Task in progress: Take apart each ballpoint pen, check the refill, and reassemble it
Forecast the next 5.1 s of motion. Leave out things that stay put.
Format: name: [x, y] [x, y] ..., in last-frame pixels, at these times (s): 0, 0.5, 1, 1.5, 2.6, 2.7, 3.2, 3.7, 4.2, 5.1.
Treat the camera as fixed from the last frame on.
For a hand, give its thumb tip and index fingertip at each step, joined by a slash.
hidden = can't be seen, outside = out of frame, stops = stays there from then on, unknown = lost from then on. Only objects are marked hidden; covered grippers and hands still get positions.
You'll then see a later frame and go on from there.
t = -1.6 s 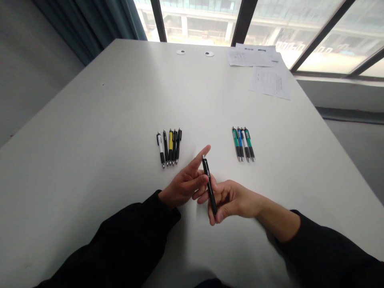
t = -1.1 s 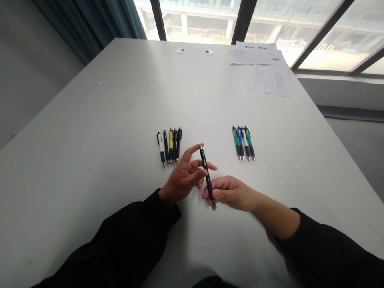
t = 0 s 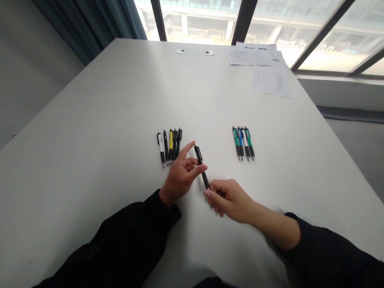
black ballpoint pen: [202, 167] [218, 150] [233, 142] stops
black ballpoint pen: [178, 142] [178, 142] [178, 142] [178, 142] [185, 147] [194, 150] [210, 158] [209, 154] [213, 155] [212, 158]
left hand: [207, 165]/[194, 142] [205, 160]/[189, 141] [205, 162]/[200, 153] [205, 163]/[201, 156] [182, 155]/[179, 154] [186, 157]/[184, 156] [196, 160]/[194, 157] [192, 155]/[189, 151] [191, 155]/[191, 153] [187, 155]/[188, 166]
right hand: [204, 192]/[213, 202] [223, 169]/[228, 178] [234, 159]/[239, 167] [235, 160]/[239, 168] [224, 167]/[236, 178] [225, 166]/[233, 173] [233, 163]/[231, 160] [235, 159]/[234, 157] [238, 156]/[236, 156] [237, 157]/[235, 164]

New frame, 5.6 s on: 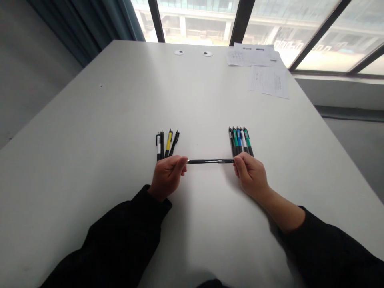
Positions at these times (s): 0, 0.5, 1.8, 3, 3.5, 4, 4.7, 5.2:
black ballpoint pen: [211, 162] [209, 164] [212, 159] [201, 196] [210, 190] [203, 191] [209, 183] [207, 182]
left hand: [186, 157]/[183, 175] [186, 158]/[183, 179] [188, 156]/[190, 162] [215, 187]/[210, 196] [219, 193]/[211, 198] [215, 183]/[210, 198] [215, 184]/[214, 184] [214, 181]/[213, 187]
right hand: [236, 158]/[235, 170] [236, 158]/[238, 174] [238, 158]/[236, 167] [217, 186]/[218, 192] [217, 180]/[227, 193] [218, 183]/[217, 182] [217, 180]/[217, 178] [215, 180]/[217, 180]

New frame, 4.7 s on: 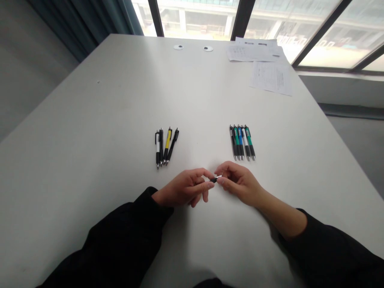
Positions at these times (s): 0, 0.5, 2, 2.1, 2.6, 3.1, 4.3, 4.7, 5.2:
left hand: [215, 184]/[214, 184] [214, 181]/[214, 187] [216, 185]/[211, 195] [215, 184]/[209, 197] [215, 186]/[212, 189] [214, 183]/[209, 190] [212, 180]/[210, 188] [214, 183]/[208, 192] [214, 183]/[208, 192]
right hand: [217, 180]/[217, 177] [216, 180]/[217, 179] [217, 184]/[217, 180] [217, 185]/[217, 180] [219, 184]/[219, 181] [220, 178]/[222, 179] [219, 182]/[214, 175] [228, 173]/[227, 176] [225, 173]/[220, 172]

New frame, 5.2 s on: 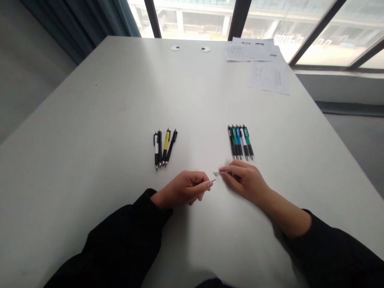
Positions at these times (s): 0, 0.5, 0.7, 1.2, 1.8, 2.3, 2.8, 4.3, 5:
black ballpoint pen: [205, 184] [205, 188] [196, 186] [179, 188] [174, 194] [196, 198] [218, 199] [216, 189] [199, 175]
thin pen refill: [213, 181] [216, 185] [223, 179] [216, 178] [216, 180] [216, 177] [216, 177] [216, 178] [229, 174]
left hand: [213, 183]/[208, 192] [216, 189]/[210, 200] [211, 183]/[207, 194] [200, 167]/[198, 180] [201, 169]/[200, 180] [204, 200]/[223, 192] [224, 205]/[228, 197] [209, 194]/[209, 189] [197, 183]/[201, 180]
right hand: [224, 173]/[219, 172] [223, 187]/[219, 187] [237, 178]/[238, 182] [232, 180]/[231, 181] [231, 180]/[229, 180] [232, 178]/[231, 179] [233, 201]/[230, 198] [233, 180]/[229, 178] [242, 177]/[244, 178]

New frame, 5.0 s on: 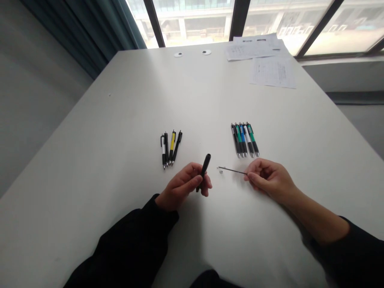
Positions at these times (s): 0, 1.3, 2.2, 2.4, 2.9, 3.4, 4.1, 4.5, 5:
black ballpoint pen: [203, 172] [212, 189] [215, 191] [215, 191] [216, 191] [219, 190] [211, 185] stops
thin pen refill: [233, 170] [249, 172] [237, 182] [238, 182] [236, 184] [240, 182] [225, 166] [227, 168] [227, 168]
small pen spring: [221, 167] [221, 167] [221, 167] [221, 167] [221, 167] [221, 167] [228, 165] stops
left hand: [201, 179]/[205, 176] [210, 193]/[216, 192] [214, 194]/[220, 194] [214, 195]/[221, 194] [215, 197]/[223, 194] [218, 195]/[223, 190] [213, 187]/[215, 183] [213, 188]/[217, 189] [214, 187]/[217, 190]
right hand: [246, 173]/[249, 175] [259, 164]/[264, 166] [243, 188]/[241, 178] [242, 187]/[238, 176] [238, 184]/[241, 188] [242, 182]/[239, 183] [231, 165]/[230, 167] [237, 163]/[235, 164] [237, 163]/[234, 164]

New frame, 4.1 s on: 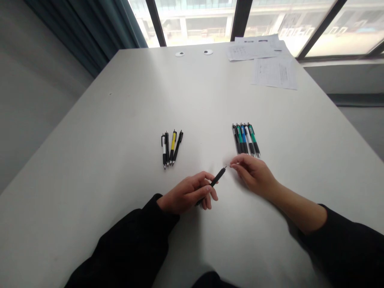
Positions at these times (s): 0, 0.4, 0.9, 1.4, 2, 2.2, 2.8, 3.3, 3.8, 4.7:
silver pen tip cone: [222, 172] [222, 172] [222, 172] [222, 172] [222, 172] [222, 172] [222, 172] [234, 167] [231, 170] [230, 174]
left hand: [214, 188]/[216, 184] [214, 188]/[217, 189] [215, 188]/[218, 191] [215, 189]/[218, 191] [216, 190]/[217, 193] [215, 190]/[218, 191] [216, 191]/[219, 190] [215, 189]/[216, 188] [215, 190]/[216, 194] [216, 191]/[216, 196]
right hand: [232, 166]/[231, 167] [238, 163]/[235, 164] [238, 163]/[235, 164] [236, 168]/[234, 171] [230, 179]/[227, 167] [232, 175]/[229, 170] [230, 176]/[222, 169] [237, 168]/[233, 166] [234, 171]/[230, 170] [233, 174]/[229, 175]

